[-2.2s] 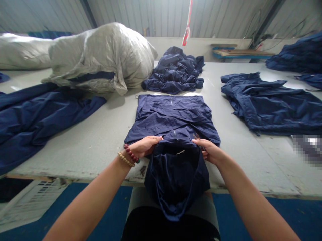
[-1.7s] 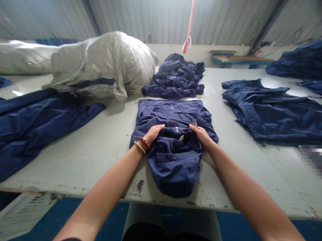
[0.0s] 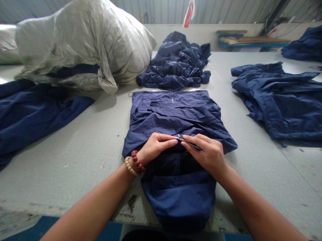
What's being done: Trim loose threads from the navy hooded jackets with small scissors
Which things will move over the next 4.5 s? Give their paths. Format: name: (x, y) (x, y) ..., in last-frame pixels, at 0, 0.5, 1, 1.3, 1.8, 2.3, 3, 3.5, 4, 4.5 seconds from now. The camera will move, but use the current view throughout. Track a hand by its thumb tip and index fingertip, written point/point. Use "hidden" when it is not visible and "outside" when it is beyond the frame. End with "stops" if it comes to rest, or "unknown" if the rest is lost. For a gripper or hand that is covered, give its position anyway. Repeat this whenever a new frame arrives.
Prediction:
small thread scissors: (190, 143) (190, 144) (190, 144) (190, 142) (188, 146) (190, 147) (193, 147) (132, 198) outside (211, 202)
left hand: (179, 142)/(181, 139) (180, 142)/(182, 140) (180, 143)/(181, 141) (180, 143)/(181, 140) (177, 137)/(178, 132) (181, 143)/(179, 143) (182, 147)/(179, 145) (104, 208)/(113, 204) outside (141, 230)/(151, 216)
right hand: (185, 144)/(182, 138) (185, 144)/(181, 138) (185, 144)/(182, 140) (186, 143)/(184, 138) (183, 147)/(180, 142) (184, 148)/(180, 141) (185, 147)/(184, 140) (115, 206)/(120, 194) outside (191, 206)/(191, 189)

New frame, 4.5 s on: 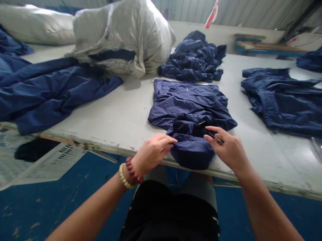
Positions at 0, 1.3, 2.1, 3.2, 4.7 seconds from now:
navy hooded jacket: (190, 114) (193, 119) (194, 121) (190, 118) (193, 125)
small thread scissors: (216, 139) (229, 192) (252, 202) (192, 147) (288, 155)
left hand: (172, 149)/(178, 143) (178, 178)/(179, 176) (170, 177)/(167, 183) (178, 127)/(176, 112) (174, 123)/(172, 111)
right hand: (203, 141)/(203, 135) (221, 188)/(222, 183) (235, 186)/(238, 197) (182, 150)/(197, 133) (259, 144)/(257, 137)

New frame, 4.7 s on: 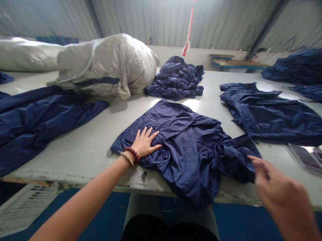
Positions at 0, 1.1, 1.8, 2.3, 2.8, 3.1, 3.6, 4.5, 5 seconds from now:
navy hooded jacket: (181, 144) (175, 144) (177, 145) (178, 141) (180, 142) (180, 139) (179, 132) (181, 136) (181, 137)
small thread scissors: (267, 175) (186, 151) (191, 151) (214, 163) (248, 179) (247, 178) (240, 183) (227, 193) (222, 169)
left hand: (161, 146)/(159, 132) (161, 140)/(159, 125) (157, 147)/(156, 131) (163, 144)/(154, 132) (136, 186)/(136, 177) (136, 173)/(137, 170) (143, 141)/(140, 145) (159, 175)/(162, 162) (141, 164)/(139, 155)
right hand: (240, 165)/(238, 156) (187, 150)/(185, 140) (192, 149)/(189, 140) (191, 134)/(185, 127) (237, 177)/(231, 168) (236, 176)/(231, 171) (221, 150)/(227, 154) (223, 188)/(214, 180) (224, 176)/(219, 167)

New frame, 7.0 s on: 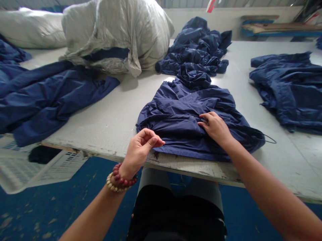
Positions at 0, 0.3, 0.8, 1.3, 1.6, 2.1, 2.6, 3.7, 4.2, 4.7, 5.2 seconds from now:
navy hooded jacket: (195, 117) (197, 116) (198, 119) (198, 118) (198, 118) (198, 118) (190, 112) (190, 112) (190, 112) (190, 112) (188, 116)
small thread scissors: (202, 155) (191, 152) (175, 148) (171, 148) (170, 148) (172, 149) (177, 148) (105, 191) (113, 193) (191, 184) (255, 174)
left hand: (160, 137)/(157, 138) (160, 136)/(157, 138) (160, 138)/(157, 140) (160, 138)/(157, 140) (160, 138)/(156, 140) (160, 139)/(157, 141) (159, 139)/(156, 140) (75, 209)/(72, 211) (90, 208)/(93, 207) (172, 182)/(179, 176) (224, 154)/(217, 151)
right hand: (199, 121)/(200, 116) (205, 128)/(205, 126) (173, 150)/(174, 147) (169, 151)/(171, 149) (169, 151)/(170, 148) (170, 150)/(170, 149) (174, 149)/(174, 147) (91, 201)/(94, 203) (104, 203)/(106, 195) (179, 180)/(174, 177) (242, 165)/(237, 161)

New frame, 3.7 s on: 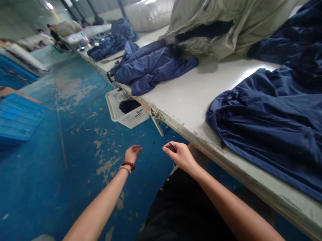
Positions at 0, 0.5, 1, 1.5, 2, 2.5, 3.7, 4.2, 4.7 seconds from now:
navy hooded jacket: (279, 117) (279, 117) (279, 117) (276, 124) (285, 124) (293, 126) (317, 128) outside outside
small thread scissors: (173, 147) (167, 153) (294, 201) outside outside outside outside outside (250, 156)
left hand: (143, 147)/(141, 147) (149, 152)/(149, 153) (260, 181)/(278, 182) outside outside outside outside outside (235, 145)/(226, 147)
right hand: (164, 148)/(163, 150) (161, 155)/(162, 151) (273, 186)/(261, 178) outside outside outside outside outside (229, 149)/(226, 154)

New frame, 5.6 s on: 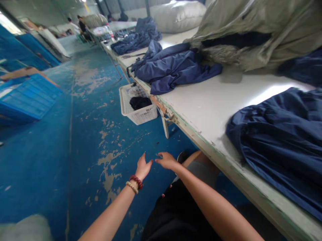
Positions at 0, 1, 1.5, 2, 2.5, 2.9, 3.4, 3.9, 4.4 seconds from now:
navy hooded jacket: (289, 141) (289, 141) (303, 153) (297, 159) (297, 150) (294, 156) (293, 157) (303, 151) (302, 154)
left hand: (152, 160)/(147, 153) (290, 146)/(300, 133) (269, 137)/(264, 132) (248, 150)/(252, 150) (284, 126)/(269, 126) (285, 125)/(266, 127) (288, 125)/(268, 127) (287, 133)/(271, 133) outside

